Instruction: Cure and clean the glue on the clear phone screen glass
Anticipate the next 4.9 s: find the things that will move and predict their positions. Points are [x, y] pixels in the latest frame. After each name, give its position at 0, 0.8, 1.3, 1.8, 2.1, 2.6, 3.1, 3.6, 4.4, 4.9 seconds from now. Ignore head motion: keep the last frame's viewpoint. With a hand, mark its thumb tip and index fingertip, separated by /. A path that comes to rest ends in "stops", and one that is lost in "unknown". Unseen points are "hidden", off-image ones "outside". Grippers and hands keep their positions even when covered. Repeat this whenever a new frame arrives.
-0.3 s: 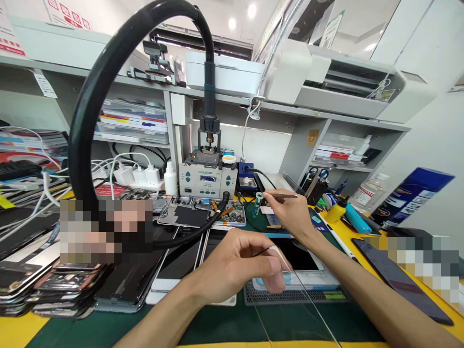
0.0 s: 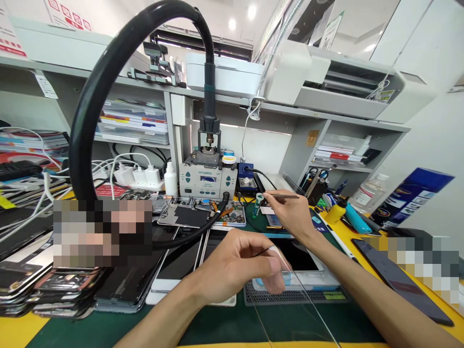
clear phone screen glass: [290, 307] [290, 307] [288, 307] [288, 307] [289, 305] [296, 300] [297, 297] [291, 296] stops
metal tweezers: [281, 195] [282, 196] [282, 196] [285, 196] [298, 192] [311, 215] [317, 228] [310, 229] stops
left hand: [287, 266]/[289, 273] [289, 266]/[290, 274] [290, 267]/[289, 274] [290, 267]/[289, 275] [290, 264]/[287, 272] [281, 255]/[283, 265] [283, 259]/[288, 268] [284, 262]/[287, 273] stops
right hand: [265, 195]/[266, 191] [264, 194]/[265, 190] [265, 195]/[266, 191] [268, 194]/[268, 191] [275, 189]/[273, 191] [301, 212]/[298, 219] [303, 227]/[301, 235] [298, 227]/[295, 235] stops

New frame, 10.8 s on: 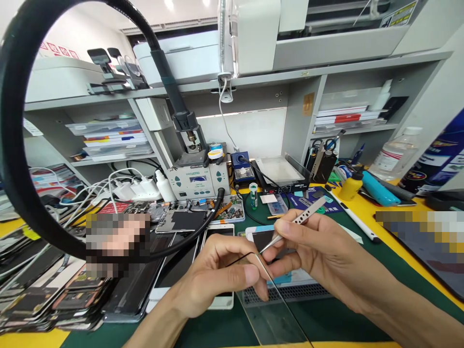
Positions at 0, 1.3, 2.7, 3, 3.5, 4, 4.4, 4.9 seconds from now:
clear phone screen glass: [270, 310] [300, 295] [235, 207] [244, 224] [257, 298] [262, 310] [259, 308] [166, 261]
metal tweezers: [294, 224] [301, 200] [363, 193] [354, 236] hidden hidden outside [374, 207]
left hand: [263, 272]/[270, 285] [251, 239]/[259, 247] [203, 208]/[206, 200] [200, 227]/[202, 217] [195, 268]/[196, 253] [202, 278]/[206, 265] [195, 286]/[198, 285] [129, 285]/[119, 290]
right hand: [277, 220]/[280, 236] [292, 192]/[288, 203] [341, 177]/[326, 177] [375, 215]/[325, 223] [376, 278]/[355, 307] unknown

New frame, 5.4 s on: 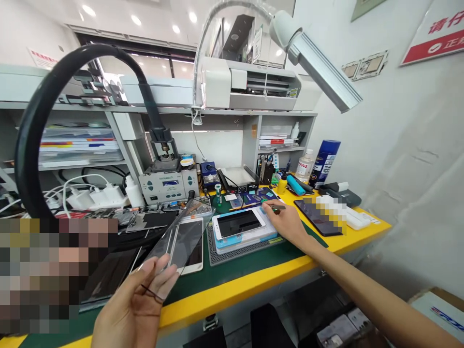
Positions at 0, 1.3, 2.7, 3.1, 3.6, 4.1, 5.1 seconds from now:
clear phone screen glass: [171, 249] [221, 234] [234, 230] [230, 230] [232, 234] [229, 237] [230, 227]
metal tweezers: [274, 208] [271, 220] stops
left hand: [152, 260]/[156, 259] [202, 236]/[202, 233] [228, 242]/[224, 244] [223, 245]/[218, 246] [221, 249]/[218, 250] [223, 252]/[215, 251] [224, 268]/[214, 267]
right hand: [263, 206]/[263, 201] [292, 203]/[291, 200] [290, 210]/[288, 209] [290, 212]/[288, 210] [289, 212]/[287, 210] [292, 212]/[290, 210] [287, 236]/[284, 236]

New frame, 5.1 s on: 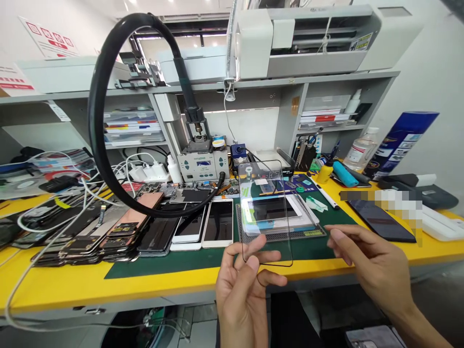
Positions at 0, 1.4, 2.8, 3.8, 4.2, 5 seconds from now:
clear phone screen glass: [264, 213] [238, 217] [260, 220] [259, 225] stops
left hand: [256, 253]/[246, 249] [230, 263]/[221, 262] [256, 233]/[245, 236] [252, 239]/[240, 240] [250, 240]/[240, 240] [252, 235]/[245, 234]
right hand: [332, 232]/[327, 231] [323, 241]/[320, 238] [323, 243]/[319, 245] [325, 240]/[320, 244] [323, 238]/[318, 243] [317, 206]/[318, 199]

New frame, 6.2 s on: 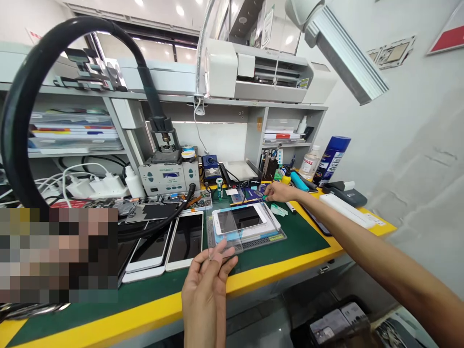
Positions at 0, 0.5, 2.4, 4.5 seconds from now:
clear phone screen glass: [225, 234] [227, 236] outside [168, 222]
black UV flashlight: hidden hidden outside [292, 248]
left hand: [221, 250]/[213, 253] [216, 254]/[209, 252] outside [136, 267]/[126, 272]
right hand: [264, 198]/[263, 194] [279, 183]/[279, 180] outside [306, 234]/[293, 234]

